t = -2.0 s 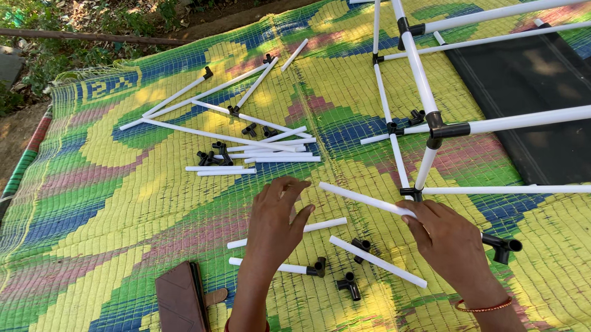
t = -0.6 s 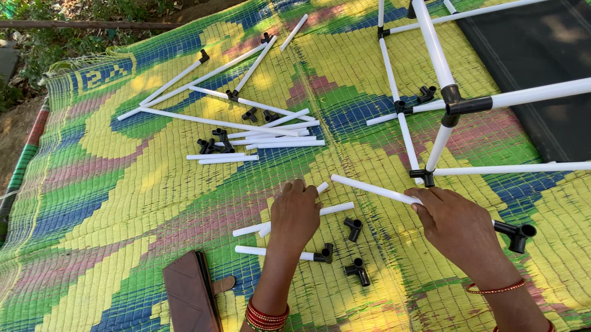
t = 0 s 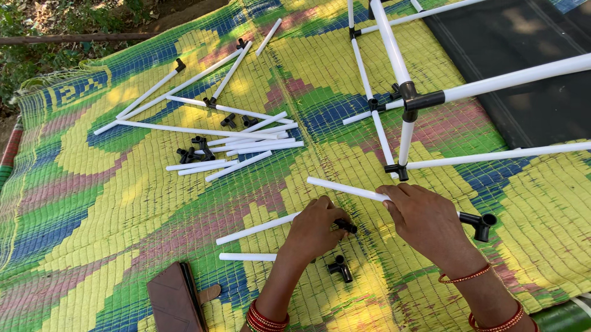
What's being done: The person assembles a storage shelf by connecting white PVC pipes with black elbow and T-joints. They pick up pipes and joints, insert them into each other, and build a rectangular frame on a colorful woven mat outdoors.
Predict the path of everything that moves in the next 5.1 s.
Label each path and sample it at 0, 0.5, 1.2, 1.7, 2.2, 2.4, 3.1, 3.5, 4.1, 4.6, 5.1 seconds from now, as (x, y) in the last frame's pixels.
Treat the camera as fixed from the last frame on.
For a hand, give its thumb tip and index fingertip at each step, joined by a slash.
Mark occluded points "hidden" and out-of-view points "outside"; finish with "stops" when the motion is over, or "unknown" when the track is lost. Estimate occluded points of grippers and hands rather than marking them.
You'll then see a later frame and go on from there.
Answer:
white pipe with black corner joint: (395, 200) (393, 200) (396, 208) (386, 211) (380, 210) (379, 210) (377, 208) (375, 203) stops
black three-way joint: (345, 225) (331, 230) (286, 199) (286, 193) (274, 193) (274, 193) (269, 188) (266, 187) (270, 185) (270, 194) (265, 189)
left hand: (345, 235)/(345, 223) (334, 228)/(319, 216) (290, 205)/(292, 196) (284, 196)/(284, 181) (275, 195)/(274, 185) (275, 196)/(274, 187) (272, 193)/(271, 182) (271, 191)/(271, 181) (266, 189)/(265, 174) (266, 197)/(274, 181) (268, 193)/(262, 172)
right hand: (388, 205)/(382, 191) (387, 206)/(381, 192) (378, 212)/(377, 200) (368, 213)/(372, 205) (366, 215)/(364, 200) (365, 215)/(363, 200) (364, 214)/(361, 198) (371, 209)/(355, 191) (371, 208)/(357, 190) (368, 208)/(358, 189) (366, 211)/(357, 191)

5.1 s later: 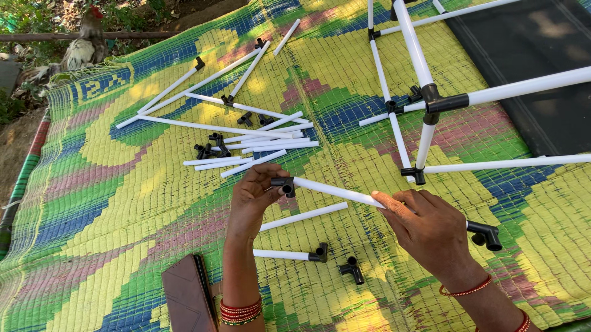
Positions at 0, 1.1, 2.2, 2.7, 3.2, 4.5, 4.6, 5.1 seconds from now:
white pipe with black corner joint: (392, 205) (393, 204) (396, 203) (391, 210) (392, 209) (395, 205) (395, 204) (404, 206)
black three-way joint: (284, 184) (285, 180) (284, 182) (272, 185) (273, 182) (279, 180) (279, 180) (290, 215)
left hand: (285, 190)/(280, 169) (283, 185)/(275, 161) (282, 189)/(282, 172) (268, 195)/(267, 185) (272, 189)/(270, 177) (284, 180)/(271, 165) (284, 181)/(273, 167) (289, 214)/(295, 205)

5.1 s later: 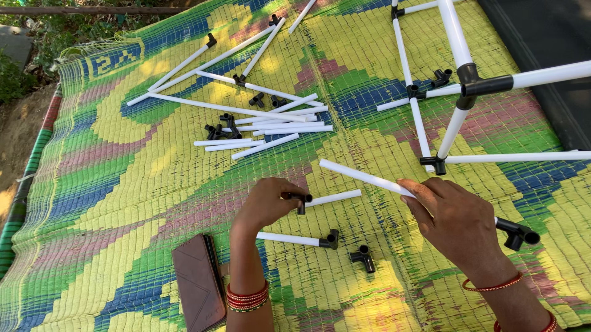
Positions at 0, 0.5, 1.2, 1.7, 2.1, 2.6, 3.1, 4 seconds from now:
white pipe with black corner joint: (423, 196) (419, 212) (409, 209) (408, 215) (403, 212) (405, 214) (398, 210) (420, 212)
black three-way joint: (300, 200) (319, 221) stops
black three-way joint: (235, 132) (235, 132) (235, 132) (234, 132) (276, 152) (297, 177) (293, 171) (315, 178)
left hand: (300, 200)/(306, 191) (314, 199)/(312, 186) (227, 137)/(224, 134) (242, 134)/(233, 131) (287, 154)/(281, 146) (308, 178)/(311, 164) (305, 177)/(302, 155) (325, 172)/(329, 177)
right hand: (406, 200)/(402, 181) (401, 213)/(401, 200) (396, 211)/(394, 198) (393, 217)/(390, 200) (389, 214)/(387, 197) (390, 216)/(386, 197) (386, 214)/(382, 192) (392, 211)/(400, 208)

